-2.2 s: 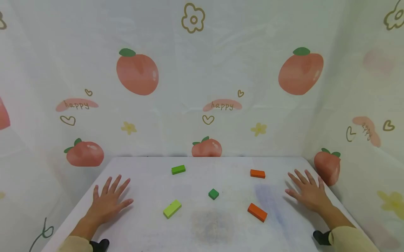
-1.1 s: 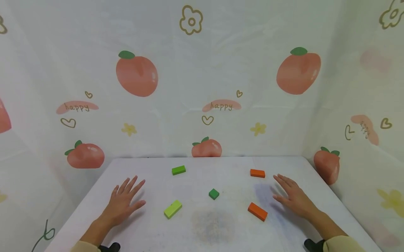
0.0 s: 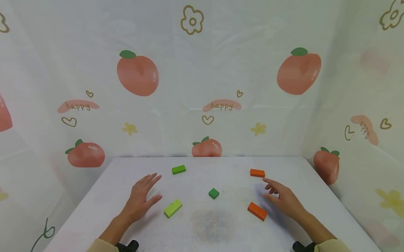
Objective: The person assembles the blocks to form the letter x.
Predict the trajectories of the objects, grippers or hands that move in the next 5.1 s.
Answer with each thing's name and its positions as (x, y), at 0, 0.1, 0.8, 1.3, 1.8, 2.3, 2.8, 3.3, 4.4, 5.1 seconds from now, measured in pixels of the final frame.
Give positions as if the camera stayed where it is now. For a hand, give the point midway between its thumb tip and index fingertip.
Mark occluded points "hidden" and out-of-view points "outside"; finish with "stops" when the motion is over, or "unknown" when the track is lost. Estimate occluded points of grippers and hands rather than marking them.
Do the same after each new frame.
orange rectangular block: (257, 211) (257, 211) (257, 211) (257, 211) (257, 211) (257, 211) (255, 208) (255, 209) (250, 203) (246, 199)
left hand: (158, 187) (160, 187) (177, 184) (189, 186) (198, 189) (208, 193) (211, 194) stops
right hand: (262, 189) (262, 189) (259, 190) (253, 192) (249, 197) (249, 206) (251, 210) (253, 212) (249, 206) (243, 202)

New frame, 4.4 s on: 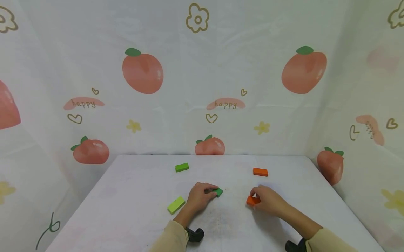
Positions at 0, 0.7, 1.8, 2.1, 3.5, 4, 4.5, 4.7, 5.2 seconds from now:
orange rectangular block: (253, 201) (249, 197) (239, 191) (236, 191) (225, 196) (226, 196) (227, 198) stops
left hand: (216, 192) (216, 192) (216, 192) (216, 192) (216, 192) (216, 192) (214, 190) (211, 189) (205, 187)
right hand: (252, 205) (246, 200) (234, 193) (232, 194) (222, 199) (221, 198) (222, 192) stops

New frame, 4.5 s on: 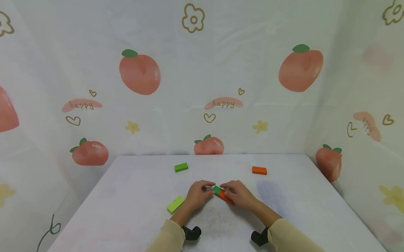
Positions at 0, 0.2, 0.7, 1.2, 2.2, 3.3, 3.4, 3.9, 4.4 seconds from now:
left hand: (213, 190) (210, 189) (204, 186) (200, 188) (190, 193) (187, 197) (187, 197) (186, 200) (182, 202)

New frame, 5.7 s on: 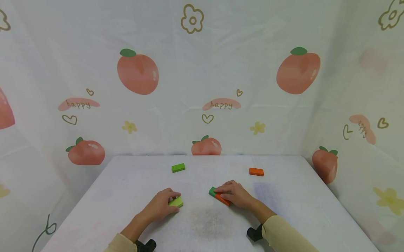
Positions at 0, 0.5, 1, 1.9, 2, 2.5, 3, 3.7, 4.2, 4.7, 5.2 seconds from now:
pale lime rectangular block: (177, 202) (179, 199) (184, 194) (198, 193) (200, 193) (203, 193) (207, 195) (208, 197) (209, 197) (209, 196) (209, 201)
left hand: (179, 204) (181, 199) (186, 195) (200, 192) (201, 193) (205, 193) (208, 196) (209, 198) (210, 199) (210, 196) (209, 195)

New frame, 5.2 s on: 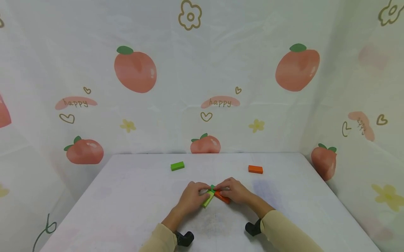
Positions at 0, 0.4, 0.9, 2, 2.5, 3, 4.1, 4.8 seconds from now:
orange rectangular block: (256, 169) (256, 169) (256, 169) (256, 169) (256, 169) (256, 169) (249, 173) (246, 170)
right hand: (216, 192) (216, 191) (222, 185) (235, 175) (240, 174) (245, 173) (248, 176) (246, 172)

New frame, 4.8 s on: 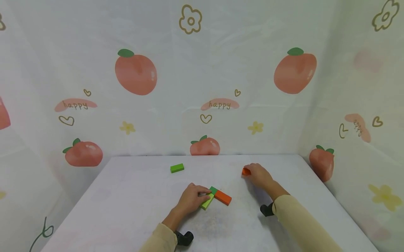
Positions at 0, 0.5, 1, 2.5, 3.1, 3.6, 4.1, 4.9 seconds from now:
orange rectangular block: (246, 172) (243, 169) (238, 169) (229, 176) (225, 179) (222, 182) stops
right hand: (246, 174) (242, 172) (236, 171) (226, 179) (223, 182) (220, 185) (219, 187) (218, 188)

